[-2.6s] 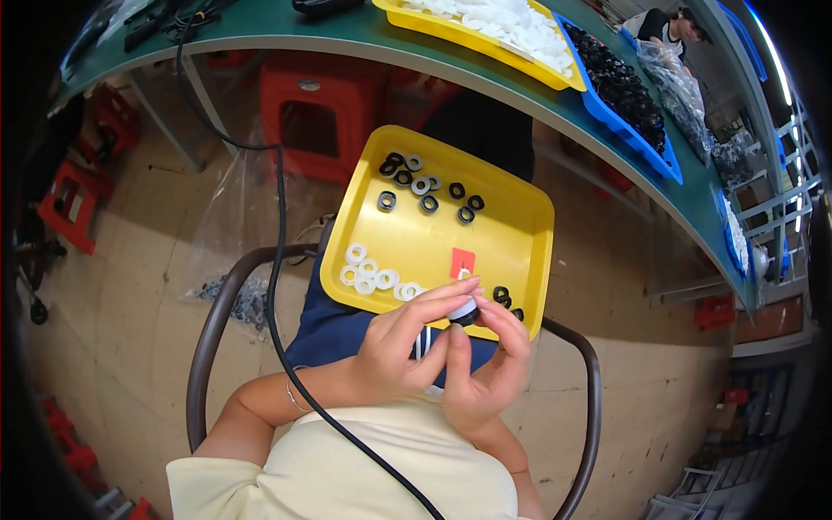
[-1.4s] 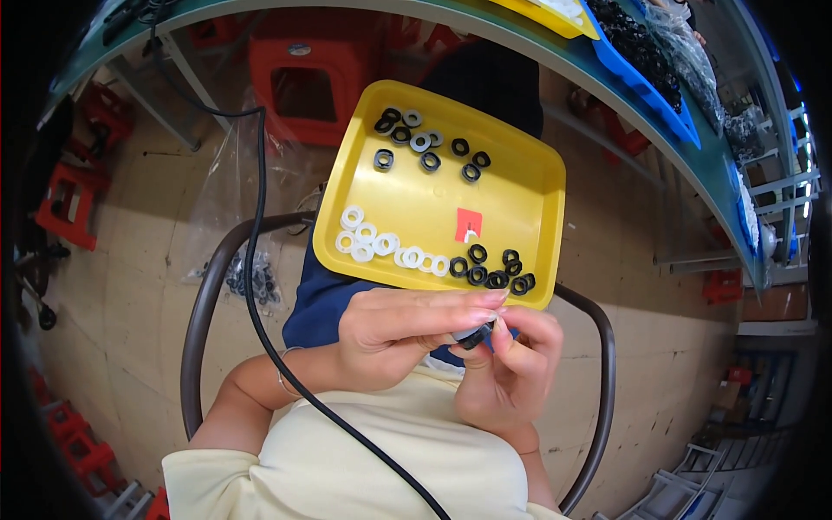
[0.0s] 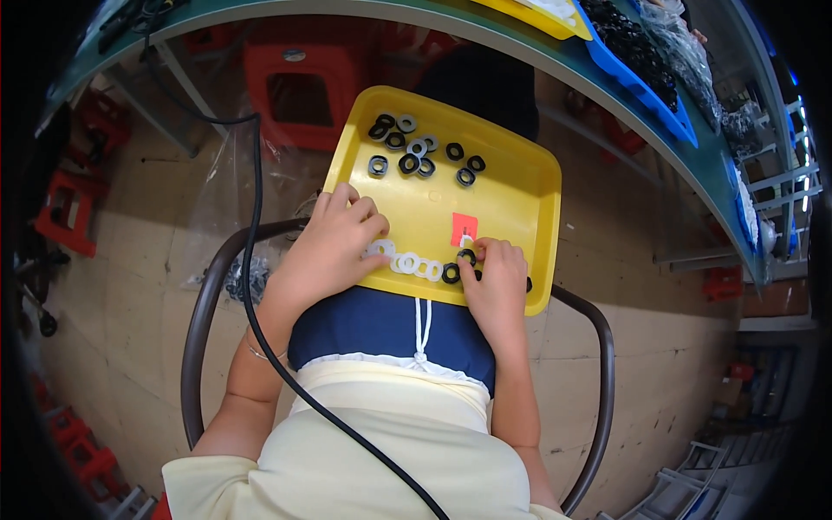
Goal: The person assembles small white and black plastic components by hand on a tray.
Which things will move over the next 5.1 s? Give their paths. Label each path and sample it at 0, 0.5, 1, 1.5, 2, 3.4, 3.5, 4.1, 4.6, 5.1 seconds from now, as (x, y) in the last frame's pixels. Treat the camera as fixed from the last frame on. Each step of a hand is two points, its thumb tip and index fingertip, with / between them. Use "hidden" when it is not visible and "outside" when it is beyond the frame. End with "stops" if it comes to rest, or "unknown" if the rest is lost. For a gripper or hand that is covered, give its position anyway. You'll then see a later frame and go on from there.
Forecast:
white plastic ring: (380, 248) (406, 236) (448, 275) (452, 283) (457, 287) (405, 137) stops
black plastic ring: (467, 257) (467, 254) (486, 264) (461, 284) (468, 293) hidden hidden hidden hidden hidden
white plastic ring: hidden hidden hidden hidden hidden hidden (393, 254) (438, 260) (460, 271) (463, 293)
black plastic ring: hidden hidden hidden hidden hidden (496, 283) (490, 281) (490, 265) (492, 279) (466, 305)
left hand: (378, 249)/(378, 224) (380, 216)/(424, 219) (436, 288)/(449, 252) (443, 300)/(459, 263) (449, 313)/(466, 268) (389, 256)/(388, 231) (393, 265)/(393, 243) (433, 260)/(439, 247) (453, 288)/(467, 255) (448, 304)/(466, 278)
right hand: (465, 262)/(479, 247) (465, 263)/(473, 247) (479, 275)/(496, 255) (451, 297)/(466, 277) (451, 305)/(457, 292) (486, 271)/(491, 252) (478, 277)/(485, 260) (496, 267)/(489, 249) (483, 295)/(505, 256) (456, 313)/(497, 291)

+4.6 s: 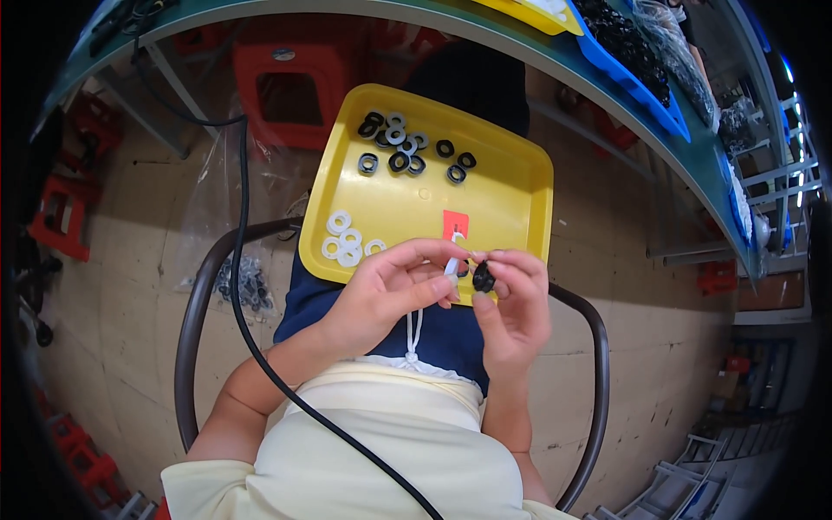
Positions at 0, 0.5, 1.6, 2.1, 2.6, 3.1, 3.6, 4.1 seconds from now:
white plastic ring: (451, 269) (454, 292) (424, 239) (382, 153) (356, 148) stops
black plastic ring: (484, 277) (458, 303) (421, 245) (381, 157) hidden hidden hidden hidden
white plastic ring: hidden hidden hidden hidden hidden (350, 240) (391, 225) (460, 284)
black plastic ring: hidden hidden (458, 267) (458, 267) (458, 267) (459, 268) (473, 272) (477, 290)
left hand: (445, 287)/(458, 253) (440, 303)/(457, 276) (419, 248)/(422, 232) (382, 160)/(376, 153) (371, 211)/(370, 184) (347, 239)/(352, 220) (396, 235)/(396, 229) (444, 295)/(469, 269)
right hand: (475, 293)/(496, 253) (448, 312)/(488, 289) (465, 298)/(483, 297) (508, 276)/(507, 266) (494, 255)/(493, 243) (461, 270)/(464, 256) (477, 256)/(478, 255) (484, 267)/(491, 267)

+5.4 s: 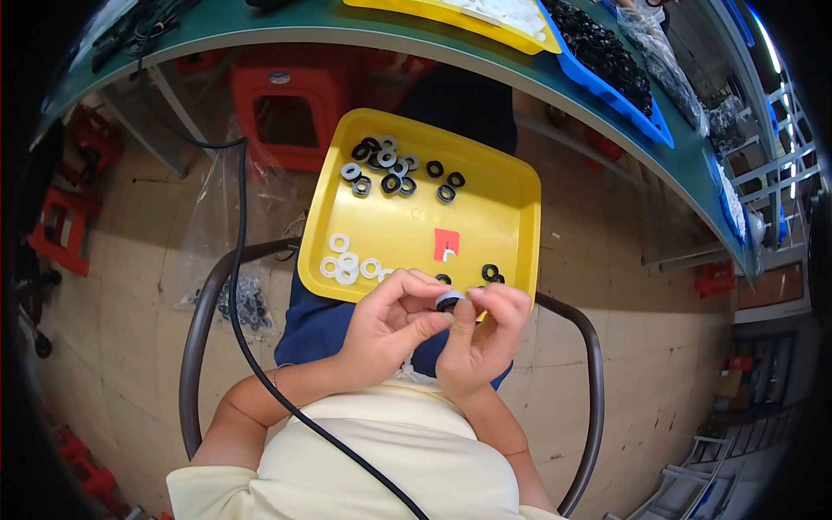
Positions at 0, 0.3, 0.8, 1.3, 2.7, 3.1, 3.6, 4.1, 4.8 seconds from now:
white plastic ring: (450, 296) (433, 306) (428, 280) (477, 183) stops
black plastic ring: (447, 304) (431, 313) (429, 285) (506, 275) stops
white plastic ring: (339, 242) (339, 242) (339, 242) hidden (422, 262) (428, 292) (446, 293) (446, 286) (437, 294)
black plastic ring: (442, 279) (442, 279) (442, 279) (442, 279) (464, 265) (440, 290) (455, 292) (451, 294) (435, 300)
left hand: (445, 327)/(445, 295) (428, 310)/(427, 291) (420, 292)/(420, 269) (339, 249)/(334, 229) (402, 248)/(425, 261) (417, 264)/(435, 287) (432, 297)/(444, 301) (441, 304)/(445, 295) (437, 304)/(432, 291)
right hand: (454, 297)/(475, 288) (430, 305)/(448, 296) (435, 285)/(444, 277) (514, 183)/(513, 177) (459, 280)/(470, 264) (431, 304)/(444, 296) (445, 310)/(457, 302) (443, 306)/(450, 305) (450, 302)/(462, 288)

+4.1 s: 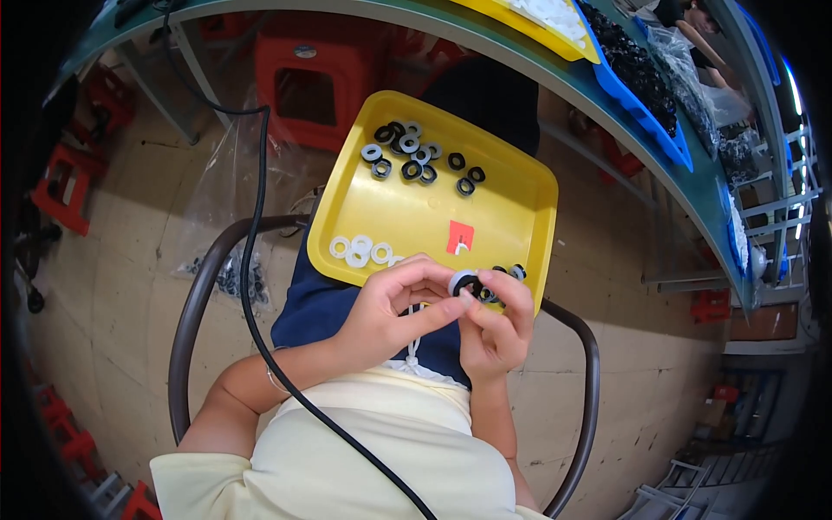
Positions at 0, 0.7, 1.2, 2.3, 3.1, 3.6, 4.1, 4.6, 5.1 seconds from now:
white plastic ring: (462, 279) (450, 286) (439, 164) (439, 193) hidden hidden hidden hidden hidden
black plastic ring: (469, 287) (451, 293) (440, 169) (448, 183) stops
white plastic ring: hidden hidden hidden hidden (412, 240) (438, 258) (456, 269) (459, 284) (458, 275)
black plastic ring: hidden hidden hidden (507, 247) (463, 247) (457, 254) (467, 275) (468, 291) (459, 286)
left hand: (455, 297)/(459, 288) (449, 297)/(445, 283) (428, 186)/(438, 174) (380, 253)/(380, 234) (415, 250)/(426, 227) (438, 279)/(438, 218) (443, 285)/(454, 254) (443, 294)/(460, 274) (451, 300)/(460, 271)
right hand: (454, 299)/(463, 299) (462, 296)/(476, 283) (522, 265)/(528, 261) (500, 256)/(506, 244) (449, 255)/(461, 236) (454, 274)/(464, 257) (457, 288)/(467, 276) (454, 297)/(472, 278) (456, 295)/(472, 279)

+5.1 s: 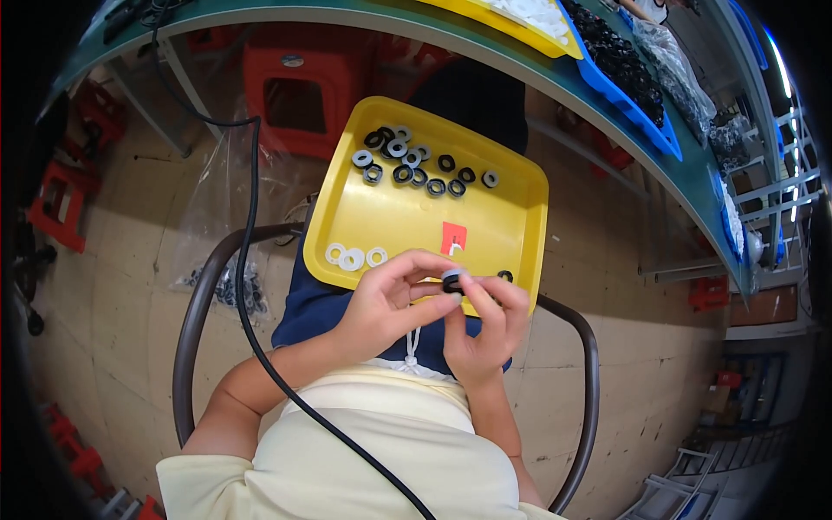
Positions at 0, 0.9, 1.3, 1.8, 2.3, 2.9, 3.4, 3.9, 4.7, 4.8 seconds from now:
black plastic ring: (452, 285) (450, 169) (438, 154) stops
white plastic ring: hidden hidden hidden (442, 270) (458, 283) (466, 300) (457, 310) (468, 307) (470, 315) (466, 298)
black plastic ring: hidden (504, 279) (504, 279) (471, 261) (471, 287) (474, 310) (462, 321) (463, 318) (465, 319) (462, 304)
left hand: (447, 299)/(454, 271) (444, 179)/(451, 158) (396, 253)/(401, 222) (440, 273)/(435, 262) (451, 285)/(459, 278) (460, 329)/(455, 310) (451, 329)/(460, 295) (458, 334)/(478, 299) (462, 317)/(464, 298) (457, 304)/(454, 289)
right hand: (451, 294)/(466, 278) (537, 278)/(538, 263) (509, 277)/(520, 265) (473, 274)/(480, 264) (459, 297)/(474, 290) (458, 317)/(499, 308) (446, 323)/(470, 313) (448, 322)/(463, 321) (452, 320)/(482, 304) (456, 305)/(477, 298)

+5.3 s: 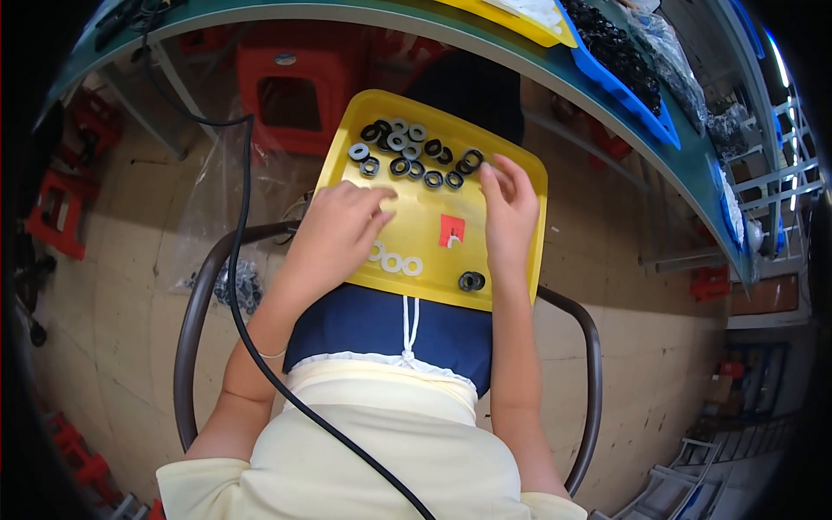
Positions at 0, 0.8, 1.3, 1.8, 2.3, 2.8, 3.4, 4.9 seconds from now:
white plastic ring: (391, 263) (420, 242) (440, 261) (451, 272) (461, 269) (454, 275) hidden hidden
black plastic ring: (471, 281) (472, 280) (477, 277) (457, 275) (463, 277) (450, 281) (476, 195) (465, 152)
white plastic ring: (412, 266) (412, 266) (412, 266) (412, 266) (412, 266) (412, 266) (412, 266) (432, 258)
black plastic ring: hidden hidden hidden hidden hidden hidden (475, 281) (466, 261)
left hand: (387, 219)/(391, 196) (421, 243)/(429, 227) (422, 247)/(447, 242) (440, 268)/(444, 267) (459, 293)/(462, 269) (442, 282)/(450, 264) (399, 240)/(399, 210) (428, 255)/(437, 248)
right hand: (489, 173)/(489, 168) (475, 269)/(478, 266) (480, 262)/(466, 267) (473, 264)/(465, 260) (473, 268)/(481, 263) (450, 280)/(468, 270) (486, 194)/(487, 189) (465, 264)/(467, 253)

